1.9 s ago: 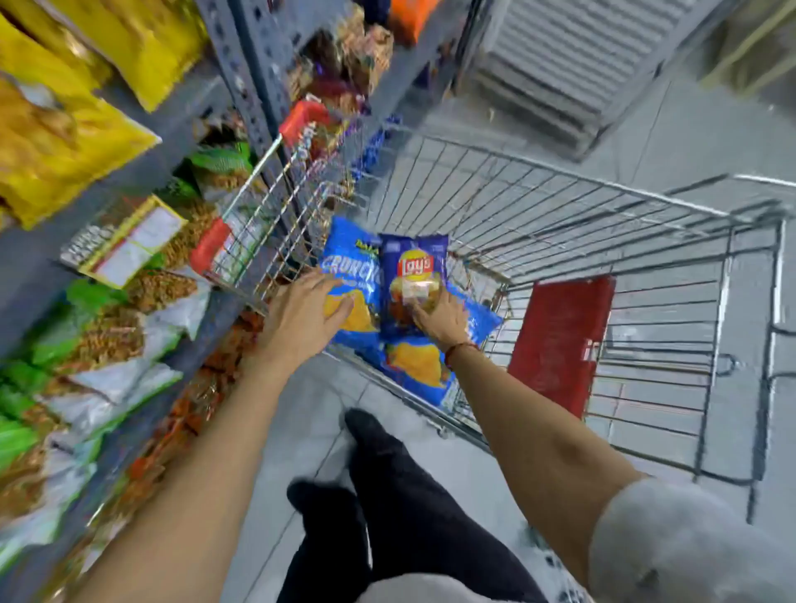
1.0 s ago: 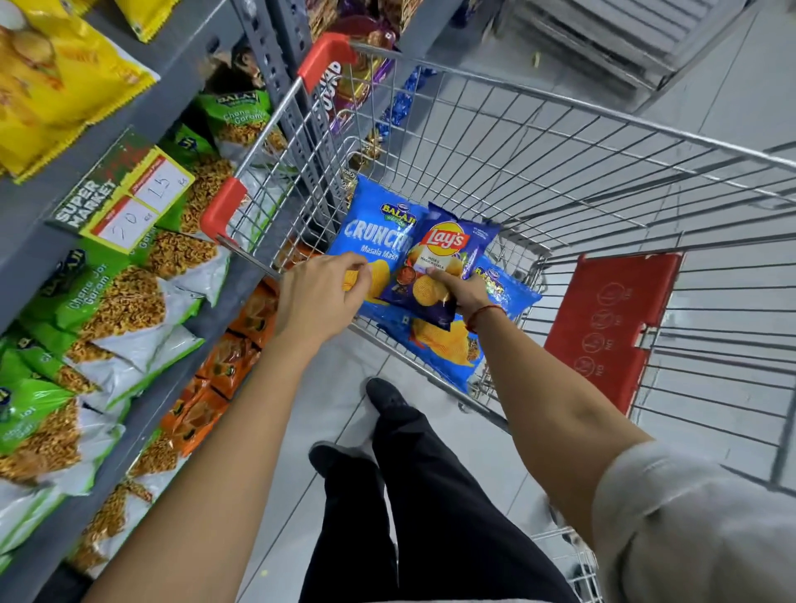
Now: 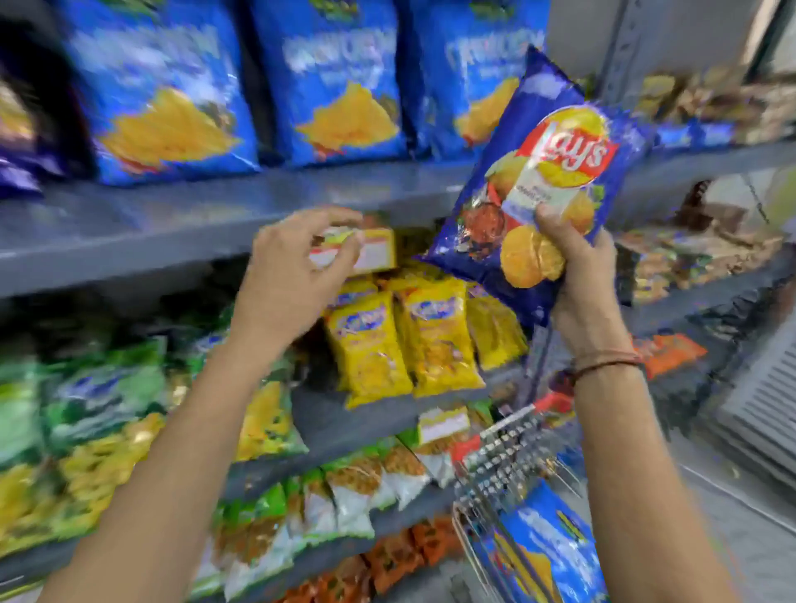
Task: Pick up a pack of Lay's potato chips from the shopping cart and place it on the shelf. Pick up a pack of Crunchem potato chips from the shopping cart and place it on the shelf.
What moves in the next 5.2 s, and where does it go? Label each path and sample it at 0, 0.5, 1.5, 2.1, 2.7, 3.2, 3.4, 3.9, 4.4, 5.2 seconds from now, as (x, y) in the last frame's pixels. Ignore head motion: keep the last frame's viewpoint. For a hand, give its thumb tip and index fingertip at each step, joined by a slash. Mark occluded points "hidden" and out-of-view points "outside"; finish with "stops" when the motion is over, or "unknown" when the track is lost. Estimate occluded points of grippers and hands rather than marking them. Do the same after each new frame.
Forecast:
dark blue Lay's chip bag: (541, 187) (138, 18) outside outside stops
blue Crunchem chip bag: outside outside outside outside outside outside outside outside outside (690, 447)
left hand: (360, 237)/(365, 221) outside outside (54, 191)/(44, 179) (507, 449)/(495, 440) (584, 580)/(569, 571) (580, 577)/(569, 568) (578, 570)/(570, 569) (582, 583)/(564, 572) (642, 479)/(600, 409)
right hand: (533, 216)/(537, 198) (103, 51)/(130, 25) outside (216, 151)/(225, 141) (585, 469)/(590, 471) outside outside outside outside (718, 479)/(718, 457)

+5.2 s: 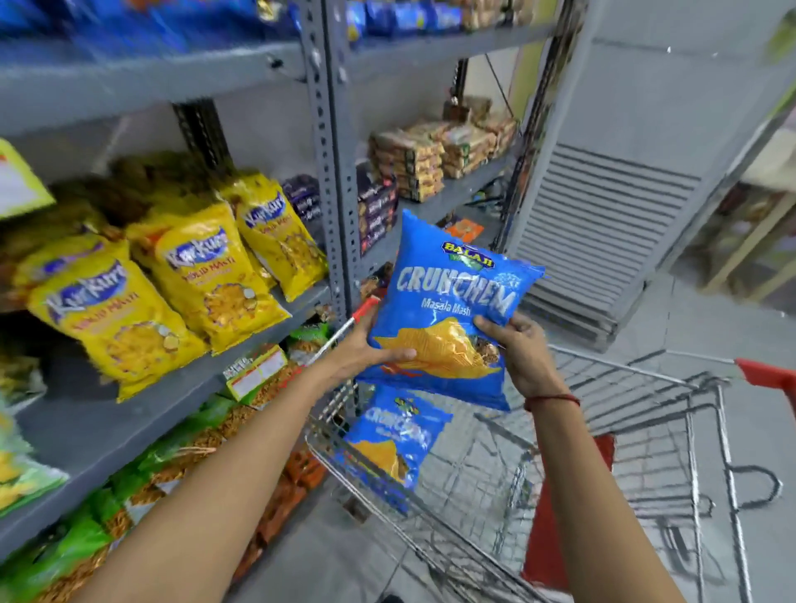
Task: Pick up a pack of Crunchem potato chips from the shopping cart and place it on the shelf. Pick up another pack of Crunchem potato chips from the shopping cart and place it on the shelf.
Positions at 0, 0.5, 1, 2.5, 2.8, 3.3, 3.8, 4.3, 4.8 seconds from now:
blue Crunchem chip bag: (448, 311) (250, 40) outside outside stops
blue Crunchem chip bag: (392, 441) (392, 441) (392, 441) (392, 441) (392, 441) (392, 426) (399, 425) (414, 344) (382, 178)
left hand: (413, 353)/(388, 302) (225, 164)/(171, 82) outside (304, 277)/(303, 257) (362, 356)/(359, 341) (364, 441)/(355, 401) (372, 450)/(374, 434) (388, 373)/(383, 349) (347, 232)/(337, 183)
right hand: (472, 328)/(471, 310) (310, 52)/(327, 31) outside (370, 242)/(378, 239) (422, 369)/(431, 366) (410, 443)/(425, 446) (405, 442)/(410, 436) (424, 361)/(431, 355) (400, 203)/(412, 189)

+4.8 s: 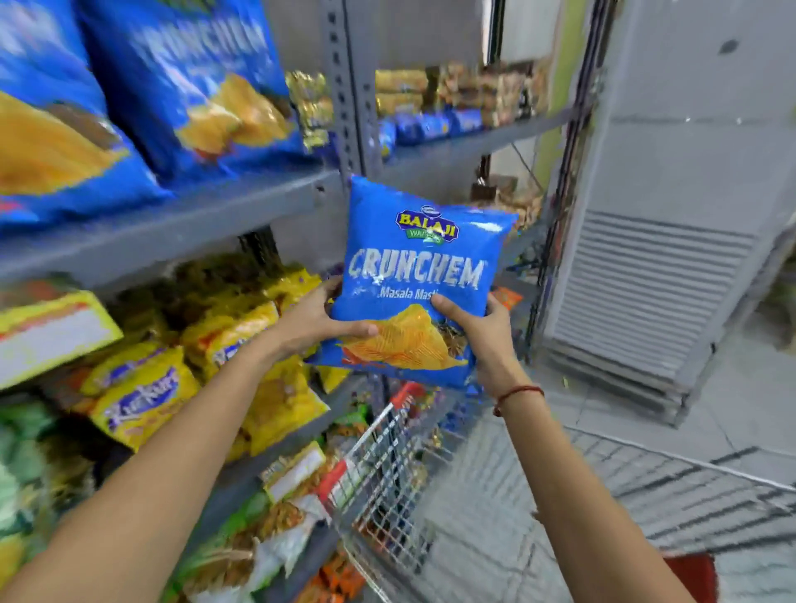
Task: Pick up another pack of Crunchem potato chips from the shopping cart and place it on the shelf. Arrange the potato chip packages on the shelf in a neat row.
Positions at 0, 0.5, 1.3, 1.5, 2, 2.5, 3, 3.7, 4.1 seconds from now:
blue Crunchem chip bag: (413, 286) outside outside outside outside outside outside outside outside
left hand: (380, 337)/(370, 286) outside outside outside unknown
right hand: (432, 303)/(443, 288) (73, 23)/outside outside outside outside unknown

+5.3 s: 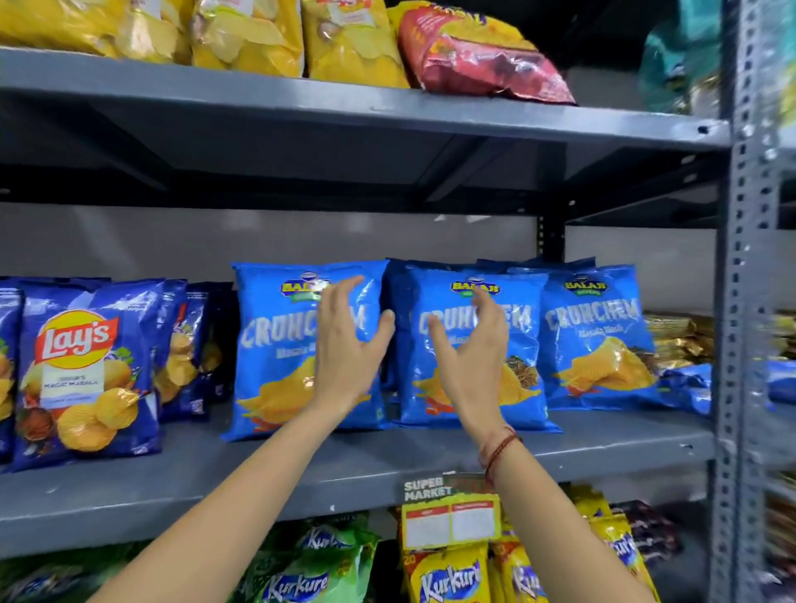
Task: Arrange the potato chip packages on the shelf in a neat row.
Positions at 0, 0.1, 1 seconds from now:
left hand: (387, 310)/(363, 279) (429, 327)/(403, 292) (465, 356)/(420, 334)
right hand: (433, 314)/(473, 288) (476, 309)/(521, 288) (484, 333)/(497, 315)

